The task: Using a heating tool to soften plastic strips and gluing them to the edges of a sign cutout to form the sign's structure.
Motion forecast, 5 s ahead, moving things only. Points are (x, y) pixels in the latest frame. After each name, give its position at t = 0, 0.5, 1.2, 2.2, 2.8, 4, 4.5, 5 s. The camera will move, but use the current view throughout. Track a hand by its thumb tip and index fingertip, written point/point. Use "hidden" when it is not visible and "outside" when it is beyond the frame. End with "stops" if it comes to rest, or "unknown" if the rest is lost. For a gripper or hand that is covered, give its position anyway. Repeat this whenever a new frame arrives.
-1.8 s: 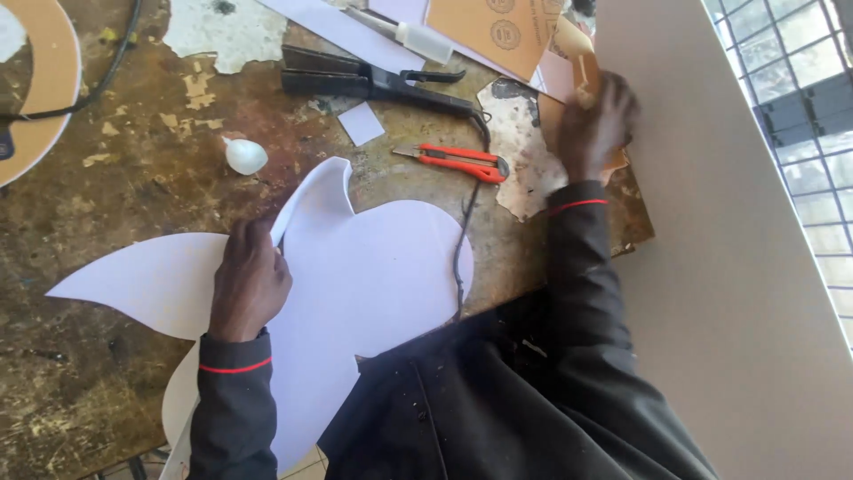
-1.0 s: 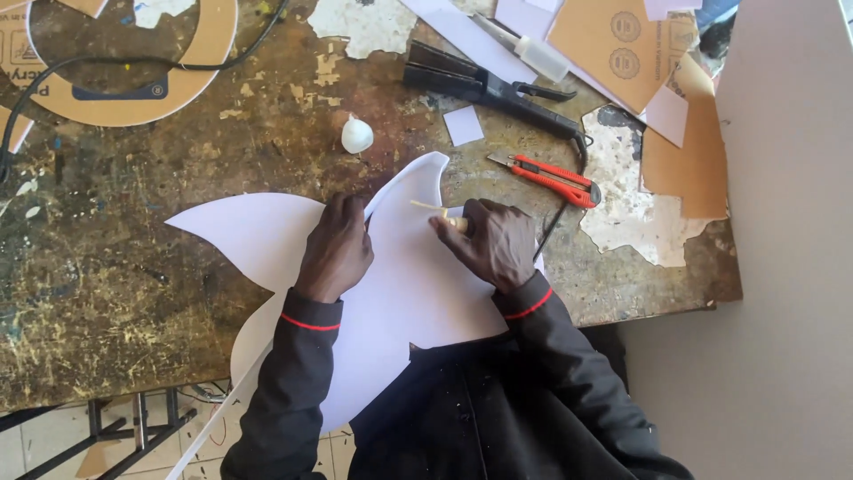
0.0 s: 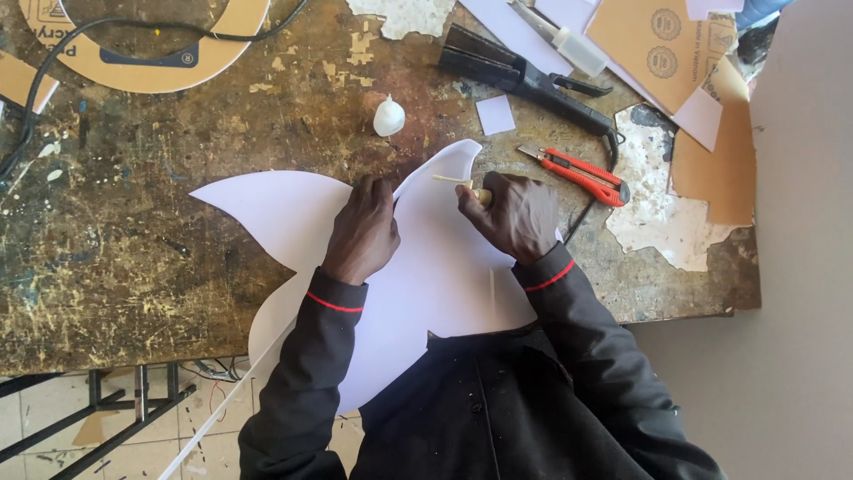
brown spray bottle with thin nozzle: (481, 196) (473, 179) (491, 169) (473, 193) (473, 200) (585, 207) stops
small white plastic square: (494, 115) (494, 115) (494, 115) (494, 115) (494, 115) (494, 115) (497, 140) (457, 180)
right hand: (462, 190)/(494, 206) (453, 174)/(493, 194) (477, 157)/(493, 184) (452, 188)/(477, 204) (450, 195)/(475, 204) (492, 124)/(514, 103) (490, 130)/(496, 110) (462, 148)/(450, 153)

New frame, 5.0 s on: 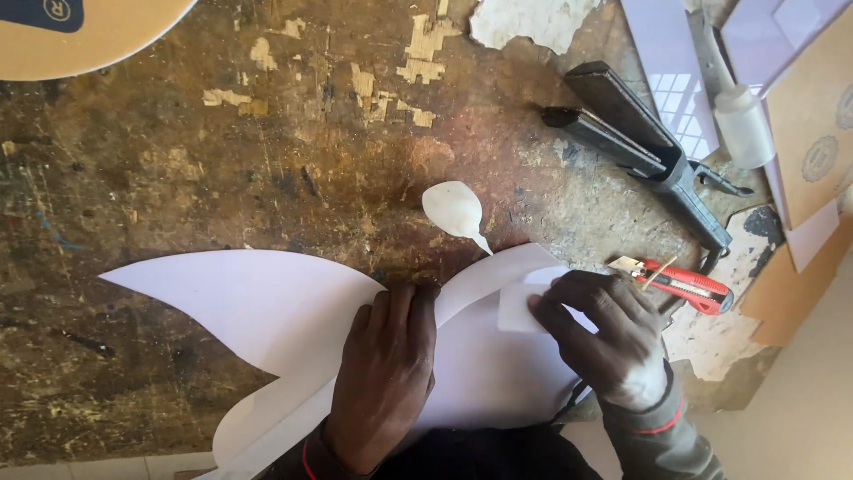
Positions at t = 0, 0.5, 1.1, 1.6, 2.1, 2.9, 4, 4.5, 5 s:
small white plastic square: (522, 308) (514, 297) (516, 293) (513, 291) (515, 289) hidden hidden hidden hidden
long white plastic strip: (444, 301) (448, 298) (447, 300) (445, 300) (443, 303) (446, 305) (448, 318) stops
left hand: (400, 331)/(429, 299) (403, 324)/(429, 302) (408, 319)/(427, 309) (407, 315)/(424, 319) (406, 318)/(424, 314) (418, 322)/(427, 297) (416, 317)/(428, 303) stops
right hand: (554, 299)/(535, 302) (529, 294)/(526, 300) (532, 282)/(528, 299) (534, 284)/(525, 293) (532, 282)/(520, 289) (525, 289)/(522, 293) (528, 300)/(534, 307) stops

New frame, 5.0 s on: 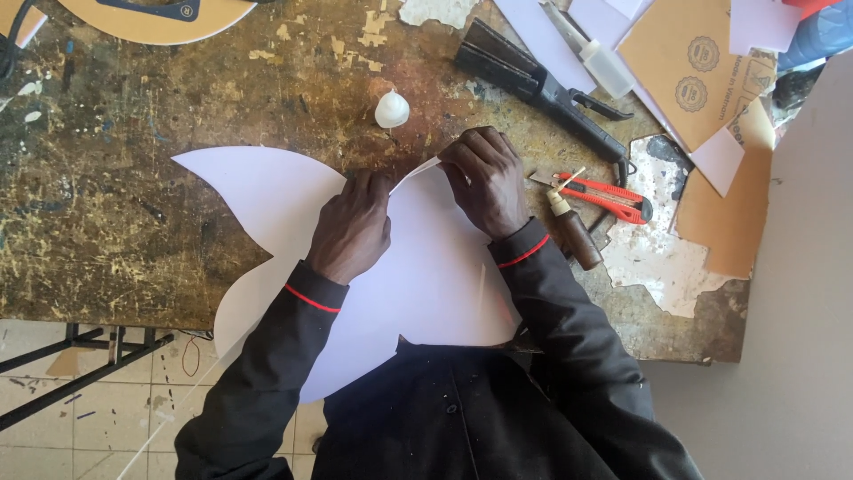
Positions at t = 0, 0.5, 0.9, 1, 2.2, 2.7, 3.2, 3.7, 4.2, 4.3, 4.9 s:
small white plastic square: hidden (432, 179) (417, 193) (410, 201) (649, 181) (659, 194) stops
left hand: (378, 207)/(383, 192) (378, 210)/(383, 190) (378, 208)/(383, 191) (379, 209)/(383, 191) (371, 212)/(384, 192) (369, 210)/(382, 194) (374, 208)/(379, 191) (362, 193)/(374, 192) (370, 202)/(377, 195) (381, 211)/(380, 191) (376, 206)/(377, 195)
right hand: (438, 154)/(445, 161) (440, 170)/(448, 179) (424, 184)/(431, 195) (422, 186)/(429, 198) (615, 157)/(620, 149) (629, 181)/(617, 156) (434, 135)/(435, 138) (437, 135)/(448, 145) (427, 128)/(426, 135) (422, 126)/(416, 133) (380, 157)/(363, 151)

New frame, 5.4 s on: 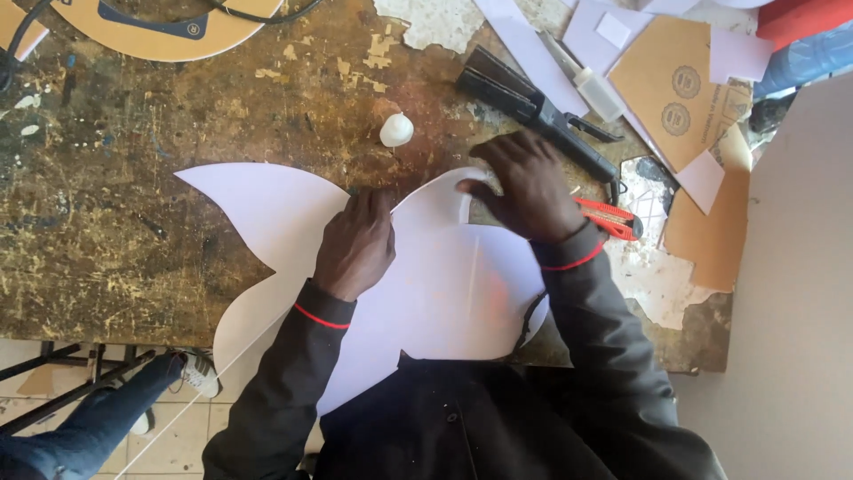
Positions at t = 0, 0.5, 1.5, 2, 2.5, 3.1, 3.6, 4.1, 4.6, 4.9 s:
right hand: (460, 185)/(468, 158) (447, 173)/(448, 157) (401, 214)/(406, 188) (438, 189)/(440, 172) (441, 182)/(449, 173) (441, 175)/(449, 172) (488, 169)/(490, 155) (489, 174)/(480, 156) (481, 166)/(484, 166) (477, 163)/(482, 165)

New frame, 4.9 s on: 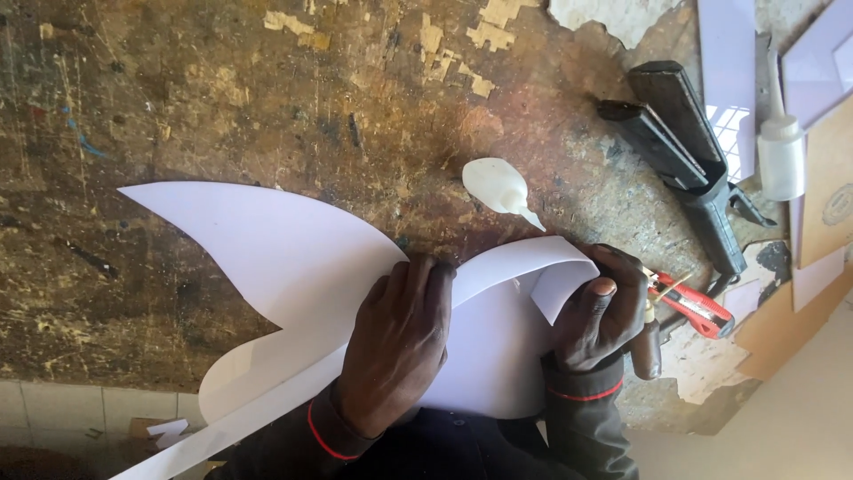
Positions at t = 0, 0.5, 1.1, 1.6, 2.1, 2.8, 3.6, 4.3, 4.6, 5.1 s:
brown spray bottle with thin nozzle: (646, 347) (646, 347) (646, 347) (650, 333) (800, 307) (788, 307) stops
red utility knife: (690, 304) (690, 304) (690, 304) (690, 304) (690, 304) (692, 304) (748, 341) stops
black flat iron heating tool: (694, 187) (694, 187) (694, 187) (694, 187) (694, 187) (694, 187) (694, 187) outside outside outside
long white plastic strip: (460, 281) (457, 282) (462, 302) (447, 283) (445, 275) (452, 277) (452, 283) (453, 274) (447, 273) (444, 282)
left hand: (418, 304)/(446, 279) (427, 299)/(443, 292) (442, 296)/(444, 291) (441, 296)/(435, 279) (441, 293)/(434, 270) (447, 297)/(440, 273) (446, 302)/(441, 279) (436, 294)/(438, 276) (434, 288)/(433, 265) (433, 296)/(434, 277)
right hand: (603, 285)/(595, 254) (610, 288)/(597, 253) (623, 298)/(608, 268) (649, 367)/(674, 362) (791, 334)/(824, 332) (688, 324)/(722, 307) (719, 302)/(756, 265) outside outside outside

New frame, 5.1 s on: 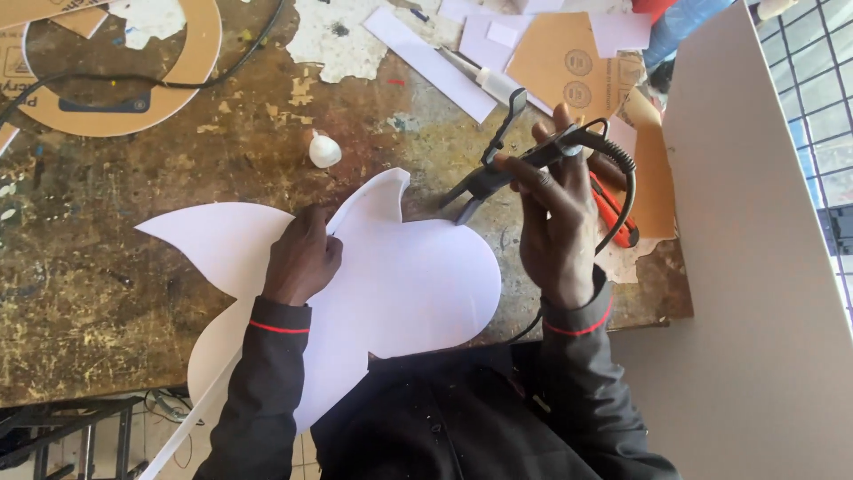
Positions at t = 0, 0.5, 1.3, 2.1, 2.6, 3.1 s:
black flat iron heating tool: (508, 171) (514, 232) (578, 215) (295, 160) (271, 158) (259, 158)
long white plastic strip: (331, 227) (330, 227) (332, 227) (323, 230) (317, 228) (314, 235)
left hand: (328, 238)/(323, 225) (327, 242)/(324, 224) (327, 241)/(323, 228) (320, 243)/(300, 196) (313, 237)/(297, 191) (307, 249)/(304, 247)
right hand: (519, 173)/(498, 165) (541, 272)/(582, 207) (663, 222)/(711, 136) (231, 155)/(255, 130) (229, 175)/(250, 149) (241, 192)/(252, 160)

